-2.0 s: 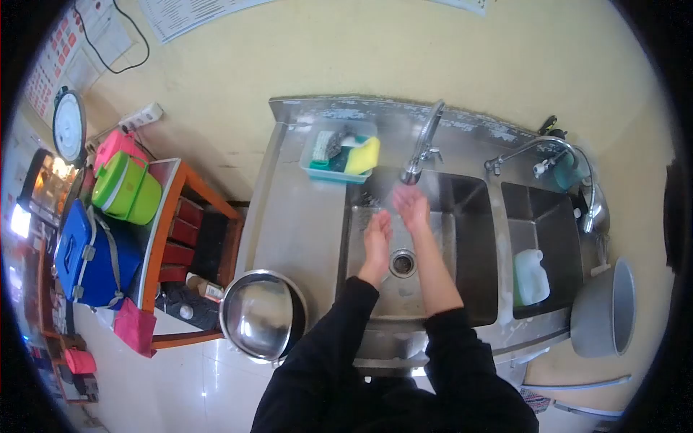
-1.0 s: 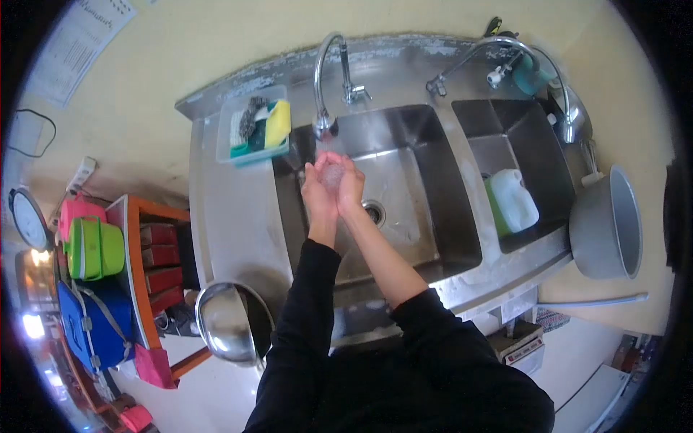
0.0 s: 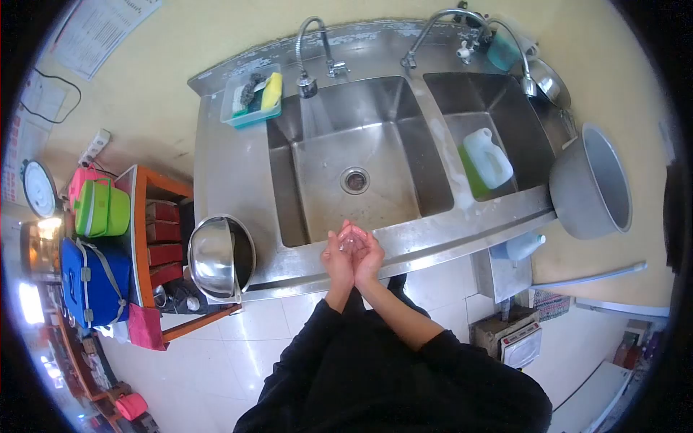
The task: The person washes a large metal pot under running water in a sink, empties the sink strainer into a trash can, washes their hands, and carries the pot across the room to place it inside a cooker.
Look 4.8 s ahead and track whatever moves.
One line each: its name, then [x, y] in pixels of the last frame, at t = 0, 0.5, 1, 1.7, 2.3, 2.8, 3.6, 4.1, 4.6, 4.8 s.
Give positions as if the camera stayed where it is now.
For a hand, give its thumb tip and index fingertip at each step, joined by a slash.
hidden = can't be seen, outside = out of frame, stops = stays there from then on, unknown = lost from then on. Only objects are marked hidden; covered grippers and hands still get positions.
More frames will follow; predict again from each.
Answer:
chrome flexible spray faucet: [306, 83] [306, 83] [306, 83] [306, 83] [306, 83] [306, 83] [306, 84] [378, 62] [388, 60] [384, 64]
left hand: [331, 233]/[350, 227] [423, 212]/[438, 210] [425, 177]/[431, 170] [295, 109]/[308, 103] [292, 98]/[302, 95] [322, 174]/[335, 168] [301, 87]/[283, 73] [382, 61]/[371, 53] [389, 53]/[381, 47] [384, 54]/[376, 48]
right hand: [372, 233]/[355, 228] [459, 219]/[445, 212] [455, 181]/[445, 174] [328, 103]/[313, 102] [319, 88]/[308, 91] [353, 174]/[339, 171] [504, 200]/[499, 194] [503, 203]/[501, 199] stops

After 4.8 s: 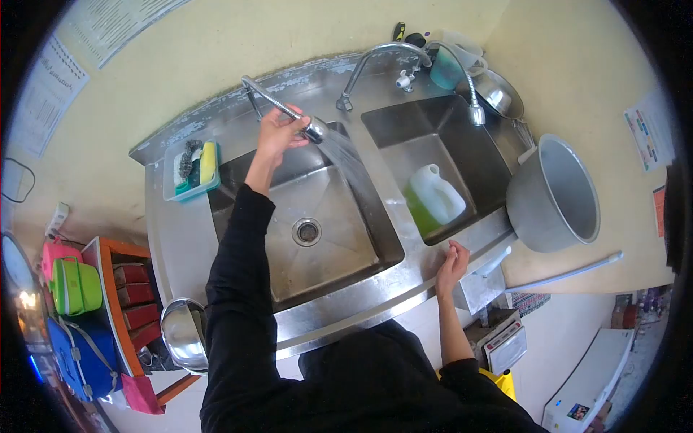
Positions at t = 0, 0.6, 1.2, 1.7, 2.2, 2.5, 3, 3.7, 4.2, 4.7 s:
chrome flexible spray faucet: [311, 128] [311, 128] [310, 130] [308, 130] [308, 130] [308, 130] [314, 126] [291, 149] [286, 153] [286, 153]
left hand: [308, 119]/[300, 112] [307, 118]/[300, 111] [311, 127]/[303, 120] [323, 157]/[335, 146] [354, 198]/[366, 188] [415, 233]/[426, 230] [326, 135]/[322, 113] [300, 159]/[298, 138] [285, 178]/[296, 170] [294, 191]/[305, 179]
right hand: [455, 248]/[452, 243] [452, 248]/[448, 238] [450, 248]/[450, 238] [366, 153]/[352, 149] [389, 201]/[377, 193] [440, 249]/[433, 238] [469, 229]/[485, 224] [305, 176]/[292, 173] [385, 200]/[376, 193] [473, 210]/[478, 208]

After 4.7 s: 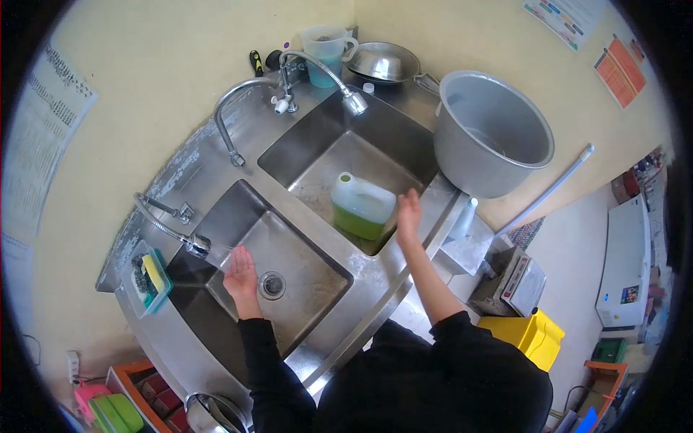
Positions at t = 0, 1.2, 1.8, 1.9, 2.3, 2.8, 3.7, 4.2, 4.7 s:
chrome flexible spray faucet: [195, 244] [195, 244] [195, 244] [195, 244] [195, 244] [189, 241] [167, 259] [181, 231] [199, 210]
left hand: [227, 266]/[233, 250] [246, 247]/[257, 233] [419, 190]/[429, 191] [419, 183]/[429, 184] [323, 219]/[337, 207] [195, 244]/[192, 235] [175, 264]/[162, 251] [194, 233]/[181, 229] [209, 210]/[194, 208]
right hand: [402, 198]/[409, 190] [272, 236]/[260, 234] [435, 200]/[432, 194] [434, 192]/[435, 187] [363, 209]/[360, 199] [271, 257]/[265, 257] [269, 268]/[265, 267] [291, 261]/[286, 259] [305, 258]/[300, 255]

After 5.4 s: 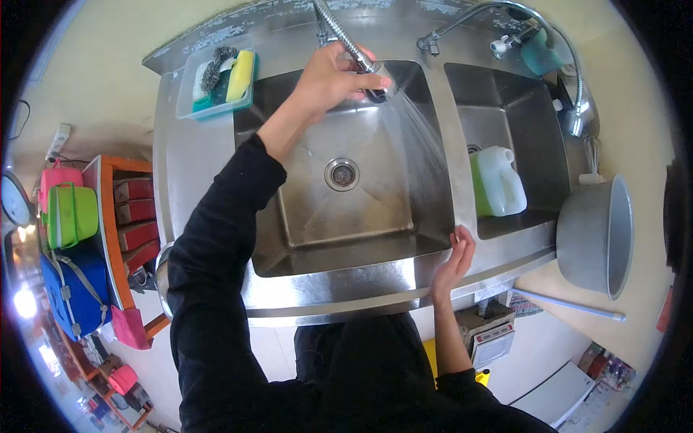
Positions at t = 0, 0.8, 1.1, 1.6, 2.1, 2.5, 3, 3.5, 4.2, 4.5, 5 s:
chrome flexible spray faucet: [374, 78] [305, 91] [279, 81] [289, 68] [317, 63] [371, 67] [300, 87] [292, 90] [292, 90] [269, 89] [237, 83]
plastic tub of sponges and scrubbers: [219, 80] [219, 80] [219, 80] [219, 80] [219, 80] [219, 80] [219, 80] [219, 80] [233, 66] [247, 58] [247, 58]
left hand: [387, 82]/[372, 60] [313, 101]/[309, 74] [283, 94]/[279, 68] [289, 77]/[289, 53] [324, 71]/[317, 52] [386, 79]/[369, 60] [299, 102]/[285, 67] [285, 144]/[291, 140] [199, 99]/[202, 97] [196, 79]/[206, 84] [166, 69]/[174, 67]
right hand: [465, 241]/[462, 228] [449, 252]/[451, 238] [450, 252]/[452, 238] [452, 252]/[453, 239] [453, 254]/[453, 240] [447, 245]/[442, 234] [316, 141]/[302, 137] [353, 60]/[346, 42] [325, 126]/[315, 120] [274, 83]/[280, 66] [241, 81]/[243, 71]

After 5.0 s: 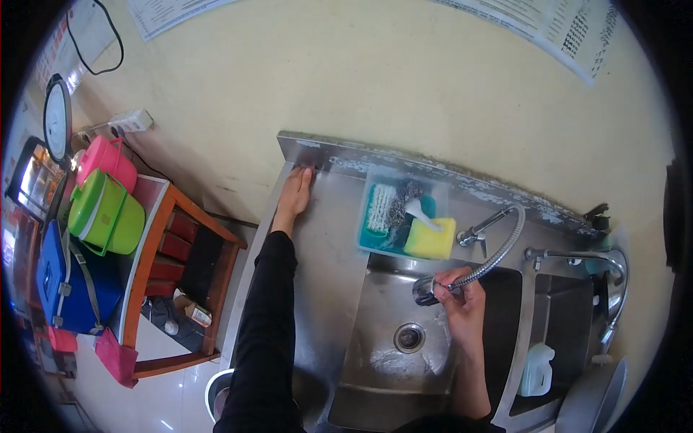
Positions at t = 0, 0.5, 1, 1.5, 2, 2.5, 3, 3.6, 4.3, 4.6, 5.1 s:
chrome flexible spray faucet: [431, 289] [445, 308] [472, 333] [491, 315] [478, 242] [469, 212] [459, 211] [463, 225] [467, 222] [465, 217] [470, 229]
left hand: [308, 169]/[311, 167] [328, 228]/[340, 229] [407, 316]/[426, 315] [336, 248]/[341, 248] [355, 237]/[357, 217] [310, 176]/[307, 168] [331, 180]/[339, 179] [349, 272]/[356, 265] [301, 199]/[303, 193] [316, 174]/[317, 174] [344, 236]/[350, 231]
right hand: [437, 291]/[446, 286] [450, 298]/[454, 293] [473, 325]/[485, 301] [485, 307]/[492, 298] [469, 245]/[469, 241] [462, 225]/[459, 219] [453, 221]/[453, 219] [461, 232]/[457, 226] [463, 233]/[459, 224] [461, 229]/[457, 224] [461, 236]/[458, 225]

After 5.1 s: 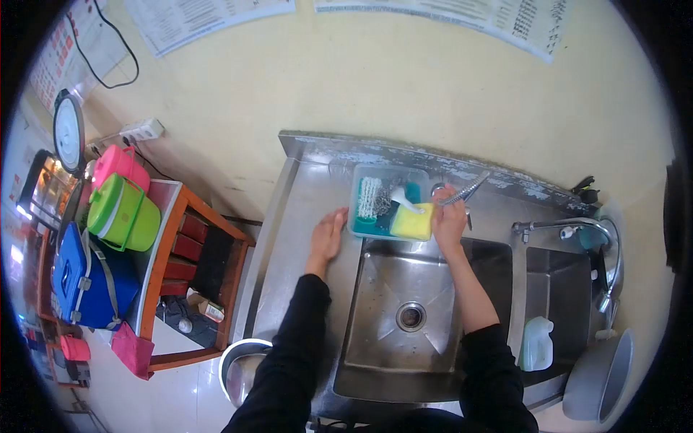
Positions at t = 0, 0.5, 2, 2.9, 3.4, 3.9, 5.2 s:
chrome flexible spray faucet: [440, 195] [454, 248] [447, 274] stops
left hand: [339, 215]/[345, 212] [392, 292]/[394, 288] [405, 295]/[412, 287] [572, 373]/[561, 357] [459, 346]/[457, 336] [422, 367]/[419, 357] [450, 397]/[454, 391]
right hand: [442, 209]/[437, 198] [456, 256]/[461, 238] [480, 223]/[481, 213] [576, 349]/[554, 355] [481, 336]/[476, 333] [451, 348]/[454, 338] [539, 407]/[547, 399]

